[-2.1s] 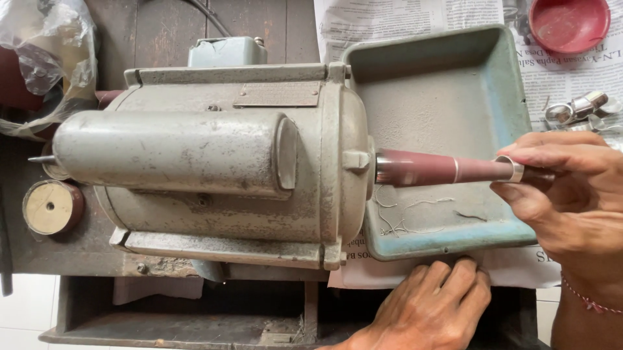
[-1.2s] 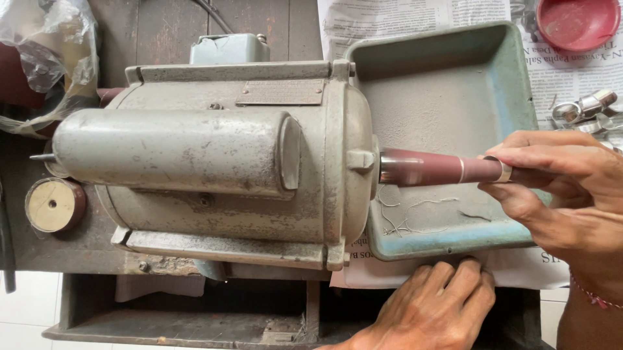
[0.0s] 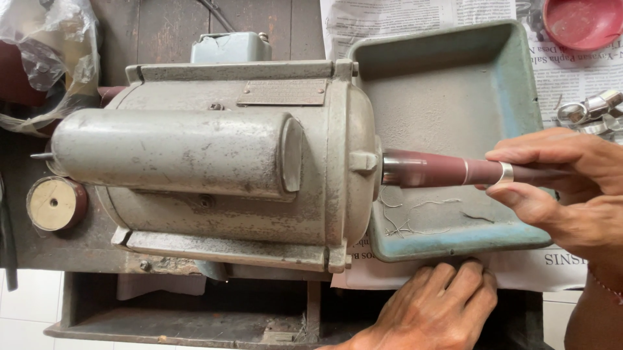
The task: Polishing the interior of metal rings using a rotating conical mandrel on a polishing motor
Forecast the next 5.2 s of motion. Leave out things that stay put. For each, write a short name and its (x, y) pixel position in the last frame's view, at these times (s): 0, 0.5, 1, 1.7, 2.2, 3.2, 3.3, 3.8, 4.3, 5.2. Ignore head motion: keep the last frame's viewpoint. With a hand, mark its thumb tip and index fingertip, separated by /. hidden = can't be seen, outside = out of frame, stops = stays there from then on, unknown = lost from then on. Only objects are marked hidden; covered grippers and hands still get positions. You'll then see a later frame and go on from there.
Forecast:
wide silver ring: (503, 174) (500, 174) (500, 174) (504, 173) (524, 173) (401, 237) (396, 241) (396, 231) (453, 254) (572, 214)
left hand: (479, 289)/(487, 278) (479, 289)/(488, 276) (478, 289)/(488, 278) (479, 290)/(488, 279) (480, 292)/(487, 280) (478, 291)/(486, 286) (478, 307)/(487, 286) (472, 296)/(483, 288) (471, 293)/(480, 277) (489, 294)/(484, 284)
right hand: (496, 191)/(504, 156) (484, 198)/(498, 152) (483, 197)/(493, 151) (488, 194)/(499, 153) (512, 195)/(537, 155) (450, 252)/(415, 237) (423, 254)/(401, 240) (441, 250)/(401, 231) (470, 273)/(467, 266) (575, 237)/(598, 199)

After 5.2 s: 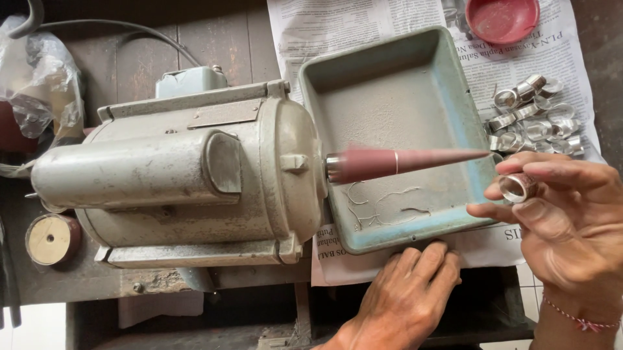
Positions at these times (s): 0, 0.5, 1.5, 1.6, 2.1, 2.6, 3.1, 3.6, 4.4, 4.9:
wide silver ring: (517, 188) (511, 186) (520, 163) (518, 164) (513, 166) (523, 165) (527, 162) (516, 159) (464, 150) (464, 150)
right hand: (523, 208)/(535, 171) (516, 210)/(533, 180) (512, 160)/(547, 148) (514, 161)/(542, 149) (508, 156)/(532, 158) (506, 166)/(546, 147) (508, 163)/(550, 145) (507, 158)/(530, 149) (521, 155)/(525, 162) (464, 118)/(450, 98)

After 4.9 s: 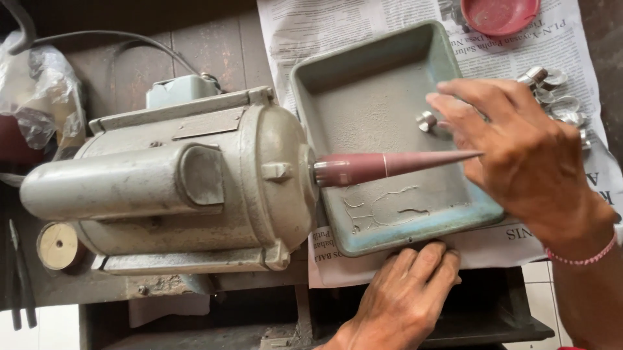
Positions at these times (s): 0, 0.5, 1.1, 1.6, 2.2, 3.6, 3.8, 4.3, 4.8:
wide silver ring: (426, 122) (447, 121) (533, 190) (536, 180) (549, 156) (518, 158) (525, 147) (517, 150) (512, 151)
right hand: (455, 114)/(439, 95) (442, 132)/(442, 107) (542, 205)/(533, 165) (546, 195)/(536, 151) (574, 167)/(557, 156) (520, 178)/(533, 140) (512, 166)/(547, 131) (512, 152)/(549, 128) (490, 149)/(545, 133)

